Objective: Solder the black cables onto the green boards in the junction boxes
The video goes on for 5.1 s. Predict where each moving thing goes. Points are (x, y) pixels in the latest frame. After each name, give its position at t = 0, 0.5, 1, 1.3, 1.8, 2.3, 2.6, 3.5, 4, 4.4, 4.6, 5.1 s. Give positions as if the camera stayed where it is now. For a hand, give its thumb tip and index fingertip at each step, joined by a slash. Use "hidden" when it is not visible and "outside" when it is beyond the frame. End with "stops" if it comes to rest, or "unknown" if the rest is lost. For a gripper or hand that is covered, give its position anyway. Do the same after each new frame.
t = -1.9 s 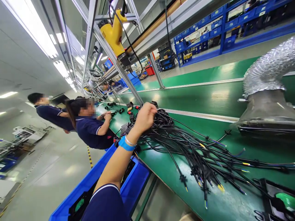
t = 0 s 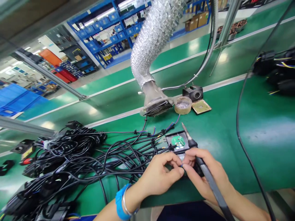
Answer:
soldering iron: (203, 167) (198, 178) (200, 180) (211, 178) (208, 184) (209, 190) (208, 187) (207, 186) (202, 185) (206, 184) (213, 174) (219, 175)
black cable with stripped wire ends: (127, 173) (119, 187) (120, 184) (121, 185) (124, 185) (126, 186) (126, 189) (132, 189) (133, 189) (129, 188) (131, 184) (134, 178)
left hand: (185, 169)/(182, 168) (179, 169)/(173, 167) (183, 192)/(179, 189) (188, 196)/(182, 187) (188, 191)/(182, 185) (187, 196)/(186, 195) (187, 192)/(183, 187) (184, 185)/(182, 185) (182, 197)/(185, 193) (186, 206)/(186, 197) (180, 178)/(185, 174) (179, 168)/(183, 169)
right hand: (187, 165)/(187, 154) (183, 175)/(187, 171) (186, 179)/(184, 168) (193, 176)/(193, 166) (192, 184)/(191, 175) (193, 189)/(192, 184) (192, 187)/(193, 177) (189, 190)/(195, 179) (192, 190)/(189, 180) (194, 189)/(193, 186) (199, 170)/(195, 165) (218, 176)/(206, 166)

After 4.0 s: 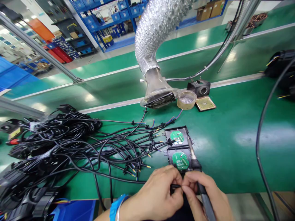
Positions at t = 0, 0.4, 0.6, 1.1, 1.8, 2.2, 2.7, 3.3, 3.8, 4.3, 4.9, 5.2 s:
soldering iron: (201, 183) (205, 183) (213, 173) (220, 175) (211, 184) (211, 186) (213, 188) (216, 182) (217, 182) (218, 183) (224, 184) (219, 167)
black cable with stripped wire ends: (127, 180) (123, 179) (125, 176) (128, 170) (131, 166) stops
left hand: (177, 192)/(180, 189) (181, 202)/(182, 193) (177, 173)/(182, 170) (175, 164)/(179, 164) (176, 162)/(179, 164) (176, 164)/(178, 167) (177, 164)/(178, 167) (176, 164)/(177, 167) (176, 164)/(178, 165) (177, 164)/(179, 164) (176, 164)/(178, 167) (176, 164)/(178, 167)
right hand: (189, 187)/(187, 178) (192, 187)/(191, 185) (197, 168)/(195, 162) (218, 176)/(207, 165) (208, 180)/(200, 174) (210, 181)/(200, 175) (215, 185)/(205, 182) (215, 179)/(206, 175) (216, 179)/(207, 175) (215, 179)/(206, 174) (225, 183)/(216, 179) (211, 169)/(205, 159)

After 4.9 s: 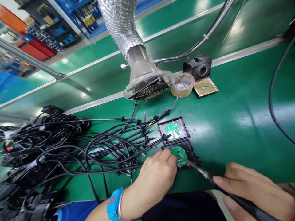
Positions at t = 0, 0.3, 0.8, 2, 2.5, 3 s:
soldering iron: (228, 192) (222, 170) (209, 177) (224, 183) (225, 182) (226, 182)
left hand: (172, 162)/(175, 165) (173, 162)/(174, 165) (174, 164)/(175, 167) (169, 164)/(174, 169) (174, 162)/(177, 171) (173, 160)/(175, 167)
right hand: (230, 190)/(219, 185) (212, 171)/(204, 162) (191, 169)/(188, 156) (219, 178)/(209, 187) unknown

